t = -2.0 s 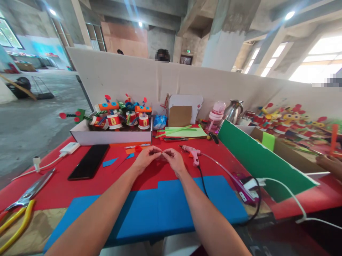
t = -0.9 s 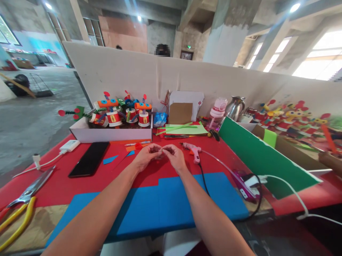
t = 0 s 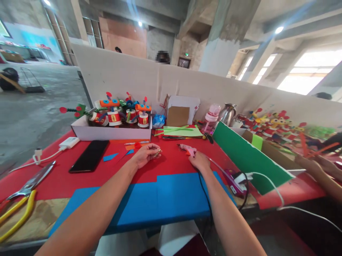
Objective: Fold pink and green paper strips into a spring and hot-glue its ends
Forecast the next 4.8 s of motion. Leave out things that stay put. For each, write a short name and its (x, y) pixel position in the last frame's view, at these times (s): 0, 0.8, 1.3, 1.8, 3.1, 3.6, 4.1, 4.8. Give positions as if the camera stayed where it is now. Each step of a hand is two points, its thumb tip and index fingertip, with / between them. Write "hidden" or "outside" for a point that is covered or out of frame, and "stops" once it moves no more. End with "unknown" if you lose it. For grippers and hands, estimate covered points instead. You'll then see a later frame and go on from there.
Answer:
pink hot glue gun: (190, 151) (179, 149) (176, 150) (176, 149) (176, 150) (176, 150) (183, 150) (190, 150)
right hand: (188, 157)/(191, 157) (176, 153)/(178, 159) (174, 155)/(174, 159) stops

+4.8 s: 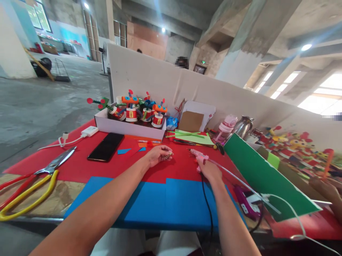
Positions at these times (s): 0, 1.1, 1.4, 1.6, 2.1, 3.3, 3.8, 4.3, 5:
small pink and green paper spring: (170, 154) (169, 151) (169, 151) (168, 150) (171, 145) (173, 146) (174, 147) (172, 147) (173, 150)
left hand: (172, 154)/(170, 151) (169, 151)/(168, 149) (168, 151)/(168, 150) (170, 149)/(168, 147) (174, 147)/(171, 144) (174, 147)/(171, 145) (176, 149)/(173, 147) (173, 148)/(171, 145) (173, 151)/(172, 149)
right hand: (198, 157)/(201, 166) (175, 155)/(168, 149) (176, 154)/(169, 149) (179, 148)/(177, 149) (180, 147)/(176, 150) (178, 148)/(177, 150) (177, 148)/(177, 148) (176, 149)/(175, 148) (173, 150)/(173, 148)

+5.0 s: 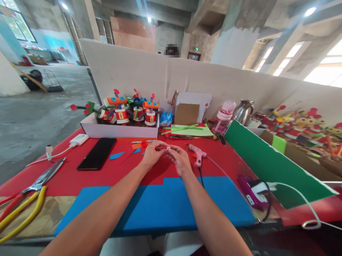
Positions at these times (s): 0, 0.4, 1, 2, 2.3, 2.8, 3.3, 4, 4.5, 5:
small pink and green paper spring: (168, 148) (168, 148) (168, 149) (167, 149) (167, 149) (166, 149) (169, 151) (167, 150) (166, 146) (164, 140)
left hand: (169, 149)/(167, 147) (169, 149)/(169, 148) (169, 150)/(168, 149) (169, 150)/(167, 150) (169, 149)/(167, 150) (167, 148)/(167, 147) (166, 151)/(169, 146) (167, 151)/(168, 149) (163, 145)/(162, 145) (162, 156)/(159, 161)
right hand: (167, 148)/(169, 146) (166, 150)/(168, 148) (167, 150)/(170, 149) (167, 149)/(168, 150) (167, 149)/(169, 150) (174, 144)/(168, 147) (176, 143)/(168, 148) (169, 149)/(170, 148) (176, 148)/(178, 142) (165, 149)/(162, 161)

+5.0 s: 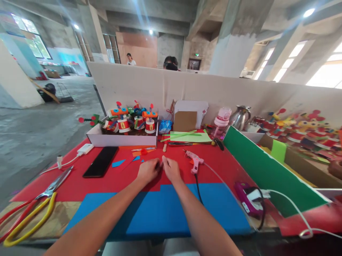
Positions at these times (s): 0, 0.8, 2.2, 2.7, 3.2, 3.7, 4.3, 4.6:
pink hot glue gun: (195, 159) (195, 159) (198, 155) (202, 158) stops
left hand: (160, 163)/(157, 167) (164, 155)/(167, 153) (160, 160)/(165, 161) (161, 159)/(164, 162) (178, 140)/(179, 143) unknown
right hand: (162, 156)/(160, 167) (169, 153)/(164, 166) (196, 160)/(197, 155) (178, 146)/(172, 157) (176, 147)/(170, 157) (179, 147)/(171, 156) (177, 147)/(169, 156) (176, 148)/(168, 156)

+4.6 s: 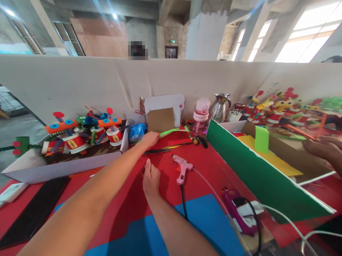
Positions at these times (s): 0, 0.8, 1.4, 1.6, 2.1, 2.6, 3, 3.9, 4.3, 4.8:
stack of light green and colored paper sheets: (171, 132) (172, 136) (170, 135) (169, 133) (172, 135) (171, 132) (171, 132) (171, 127) stops
left hand: (158, 137)/(158, 139) (161, 141)/(160, 144) (158, 141)/(158, 143) (157, 140)/(156, 142) (164, 144)/(162, 142) (159, 138)/(161, 136) (159, 137)/(162, 134) (158, 136)/(158, 137) (153, 133)/(154, 135) (155, 133)/(159, 135)

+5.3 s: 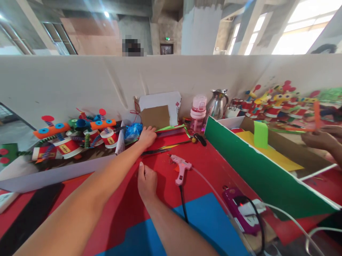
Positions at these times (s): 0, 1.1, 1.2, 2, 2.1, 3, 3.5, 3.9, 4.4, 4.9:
pink paper strip: hidden (126, 182) (127, 181) (130, 207) (129, 209) (113, 216) (120, 212) (126, 209) stops
stack of light green and colored paper sheets: (168, 129) (163, 134) stops
left hand: (154, 136)/(155, 139) (87, 205)/(96, 200) (91, 210)/(99, 205) (96, 233)/(112, 224) (96, 233)/(112, 223) (80, 231)/(88, 232) (102, 219)/(105, 220) (116, 207)/(111, 217) (115, 208)/(112, 218) (115, 212)/(113, 221)
right hand: (142, 163)/(136, 175) (140, 163)/(136, 176) (140, 173)/(141, 182) (182, 179)/(179, 179) (169, 186)/(167, 183) (139, 211)/(138, 208) (131, 207)/(132, 208) (130, 205)/(134, 208) (133, 204)/(136, 210) (137, 205)/(140, 209)

